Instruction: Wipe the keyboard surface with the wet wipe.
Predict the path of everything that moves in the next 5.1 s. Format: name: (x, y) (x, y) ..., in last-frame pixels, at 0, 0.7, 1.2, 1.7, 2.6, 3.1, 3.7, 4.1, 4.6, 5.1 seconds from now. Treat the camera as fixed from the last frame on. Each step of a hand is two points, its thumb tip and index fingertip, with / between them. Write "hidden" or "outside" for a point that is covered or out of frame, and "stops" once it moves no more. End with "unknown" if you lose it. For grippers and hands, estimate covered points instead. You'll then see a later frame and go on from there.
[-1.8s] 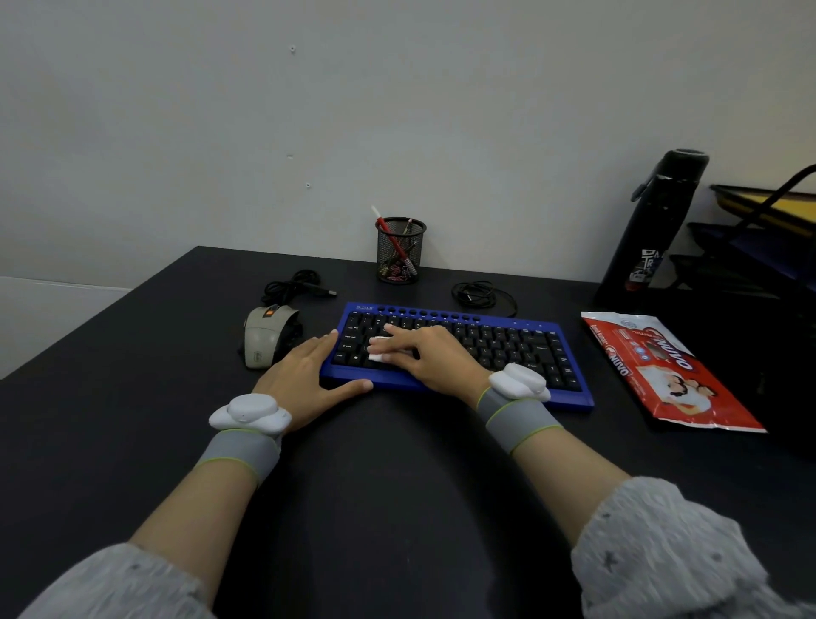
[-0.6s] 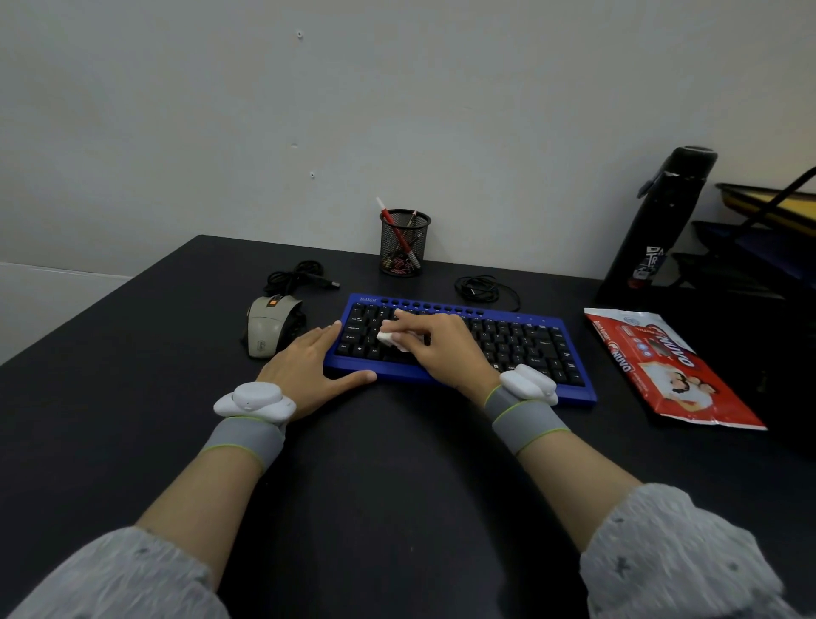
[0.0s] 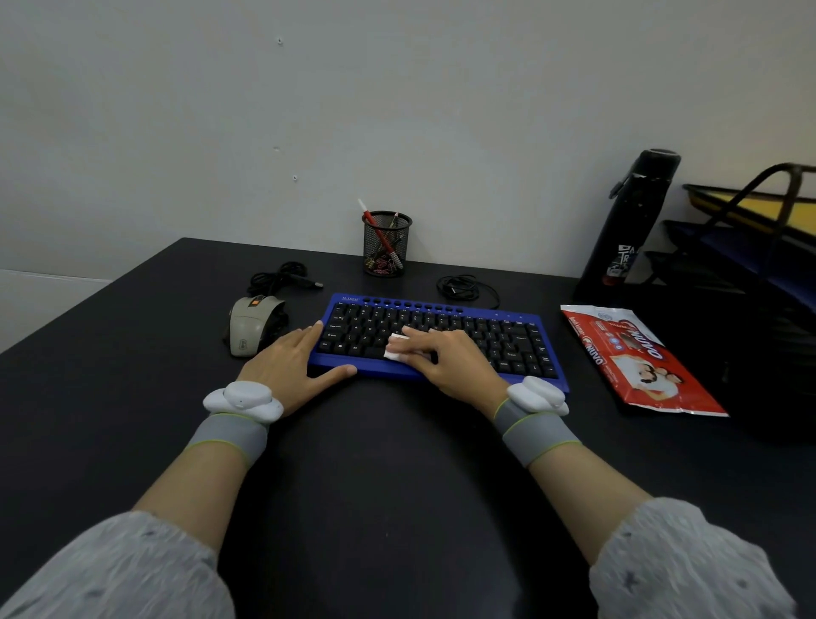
white wet wipe: (396, 347) (403, 349) (395, 349) (463, 356) (435, 367) (376, 360) (319, 355) (308, 355) (316, 336) (314, 338)
left hand: (353, 362)/(321, 312) (352, 365)/(319, 314) (360, 370)/(329, 309) (433, 384)/(411, 314) (413, 399)/(388, 312) (342, 391)/(323, 307) (321, 390)/(305, 310) (322, 390)/(303, 310) (314, 374)/(294, 299) (322, 373)/(301, 295)
right hand: (399, 354)/(387, 343) (405, 357)/(394, 345) (402, 355)/(390, 341) (470, 356)/(460, 347) (437, 376)/(427, 368) (376, 368)/(369, 362) (319, 359)/(313, 355) (311, 356)/(303, 352) (322, 330)/(312, 330) (315, 335)/(308, 337)

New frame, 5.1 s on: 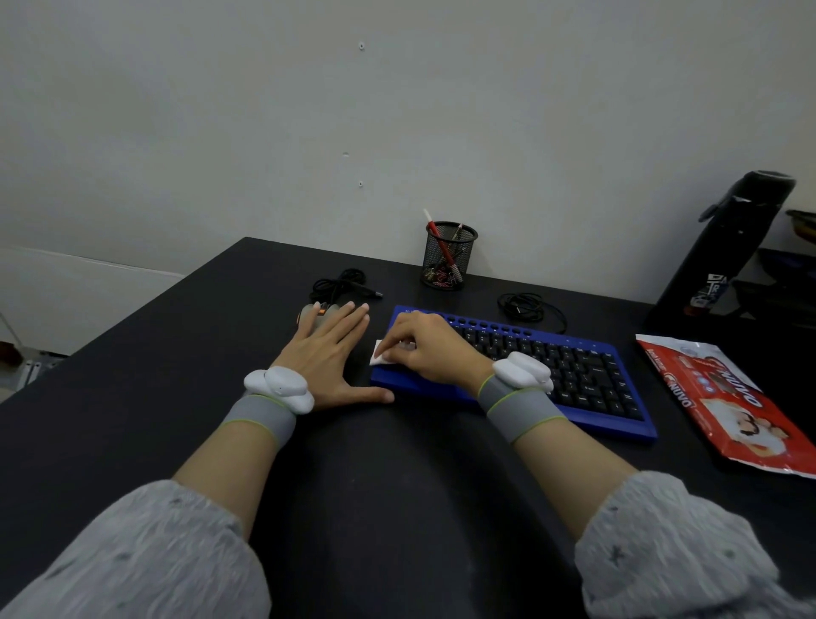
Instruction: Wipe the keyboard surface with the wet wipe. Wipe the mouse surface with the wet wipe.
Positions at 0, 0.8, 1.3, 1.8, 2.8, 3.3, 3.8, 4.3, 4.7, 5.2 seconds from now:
white wet wipe: (381, 354) (392, 324) (393, 311) (413, 312) (401, 306) (333, 285) (292, 300) (292, 320) stops
left hand: (392, 393)/(369, 306) (401, 387)/(377, 303) (401, 387)/(377, 305) (401, 388)/(378, 305) (341, 338)/(311, 291) (313, 347)/(265, 292) (307, 348)/(259, 297) stops
right hand: (383, 350)/(374, 351) (394, 313)/(389, 317) (399, 301)/(392, 302) (422, 299)/(412, 302) (411, 298)/(405, 299) (344, 278)/(341, 278) (304, 291)/(299, 294) (298, 302)/(298, 313) (298, 307)/(298, 319) (279, 323)/(289, 324)

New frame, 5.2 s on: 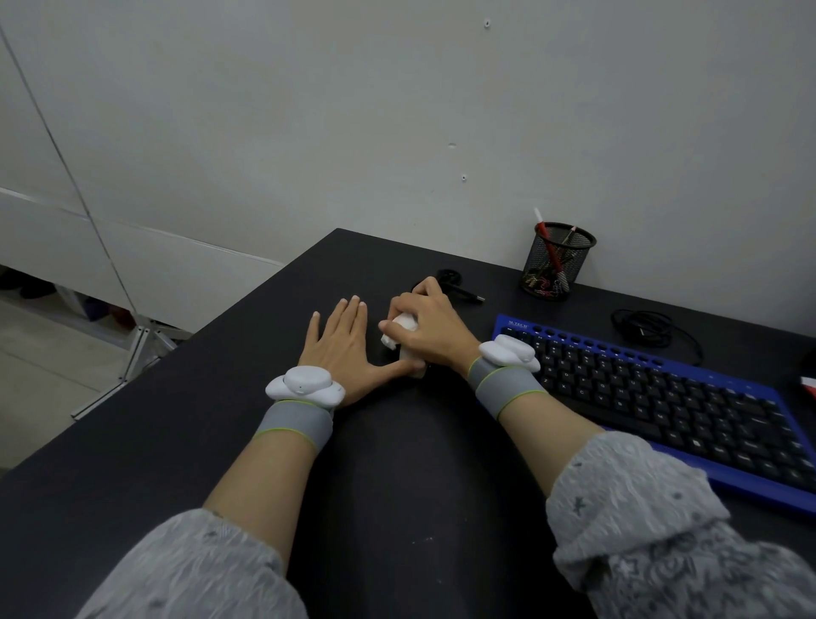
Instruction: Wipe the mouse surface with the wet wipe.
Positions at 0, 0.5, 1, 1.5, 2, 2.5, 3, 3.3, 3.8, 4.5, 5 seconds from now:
white wet wipe: (399, 329) (394, 338) (391, 351) (422, 287) (412, 316) (413, 311) (411, 315) (414, 327) (440, 305) (432, 315) (436, 302)
left hand: (416, 360)/(362, 299) (420, 361)/(361, 296) (421, 374)/(368, 295) (424, 375)/(369, 295) (422, 370)/(370, 296) (423, 370)/(369, 296) (423, 371)/(371, 297) (423, 371)/(371, 297) (437, 372)/(383, 295) (444, 375)/(387, 292) (443, 376)/(388, 292)
right hand: (382, 327)/(391, 328) (377, 332)/(386, 336) (373, 338)/(386, 346) (419, 265)/(426, 288) (411, 305)/(409, 306) (410, 306)/(411, 307) (411, 311)/(409, 308) (417, 324)/(412, 317) (447, 298)/(443, 295) (420, 316)/(429, 309) (425, 305)/(430, 301)

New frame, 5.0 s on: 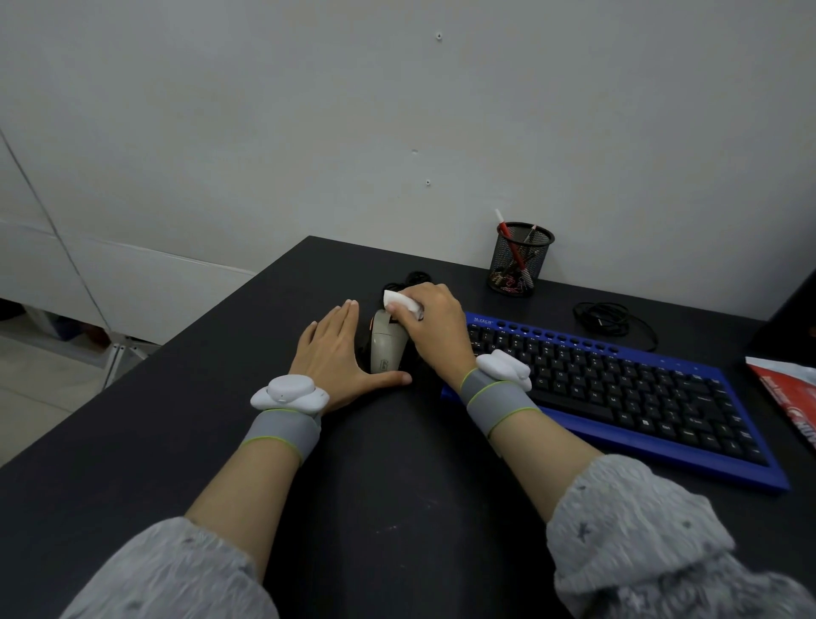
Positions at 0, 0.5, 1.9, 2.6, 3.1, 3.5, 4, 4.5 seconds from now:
white wet wipe: (400, 303) (391, 314) (396, 312) (402, 311) (397, 323) (381, 330) (386, 332) (382, 339)
left hand: (408, 374)/(354, 295) (408, 373)/(354, 296) (409, 372)/(355, 295) (409, 373)/(353, 295) (409, 372)/(355, 296) (396, 390)/(341, 303) stops
right hand: (389, 306)/(395, 302) (384, 312)/(391, 317) (396, 311)/(398, 304) (408, 308)/(416, 326) (403, 327)/(397, 311) (389, 339)/(376, 314) (389, 320)/(375, 309) (378, 337)/(367, 324)

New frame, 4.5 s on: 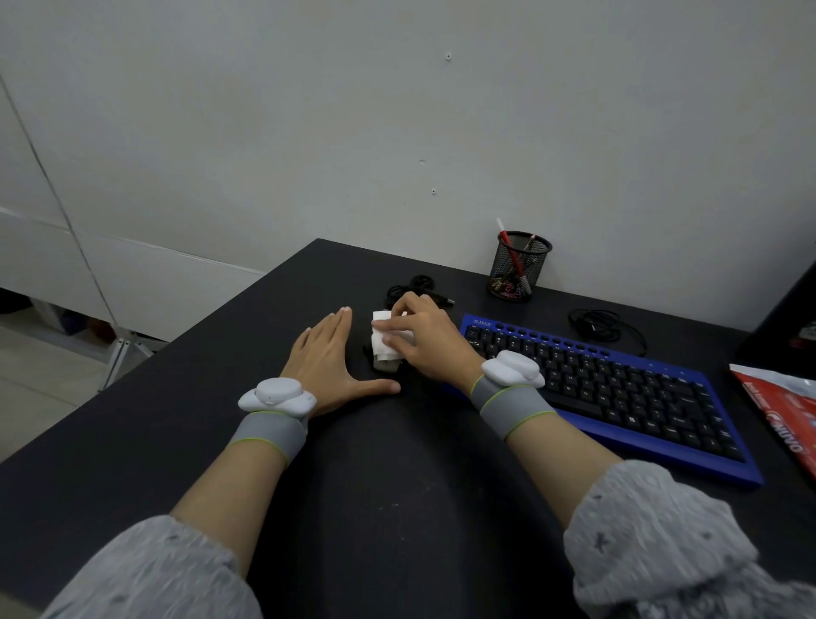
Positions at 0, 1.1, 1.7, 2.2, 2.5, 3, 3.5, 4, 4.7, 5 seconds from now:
white wet wipe: (388, 336) (388, 352) (386, 360) (405, 319) (423, 312) (416, 319) (413, 329) (416, 327) (406, 330) (398, 334)
right hand: (384, 333)/(373, 321) (391, 355)/(374, 329) (390, 359)/(372, 350) (416, 310)/(405, 299) (437, 304)/(428, 300) (433, 313)/(421, 313) (430, 319)/(420, 320) (433, 323)/(425, 324) (428, 325)/(422, 327) (420, 332)/(415, 334)

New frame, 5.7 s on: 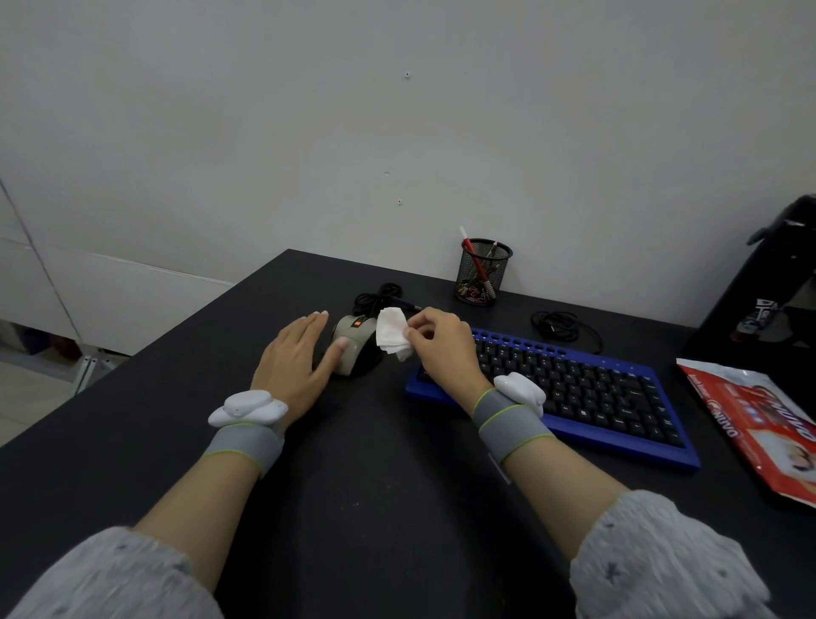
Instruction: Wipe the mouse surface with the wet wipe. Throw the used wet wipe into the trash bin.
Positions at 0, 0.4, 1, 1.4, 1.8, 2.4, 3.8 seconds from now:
white wet wipe: (393, 332) (408, 339) (506, 295) (635, 314) (778, 367) outside outside
left hand: (341, 335)/(324, 305) (404, 306)/(401, 311) (506, 266)/(493, 289) (636, 281)/(617, 306) (783, 333)/(757, 355) outside outside
right hand: (408, 329)/(405, 332) (420, 328)/(414, 325) (522, 285)/(515, 297) (646, 308)/(636, 323) (800, 361)/(794, 380) outside outside

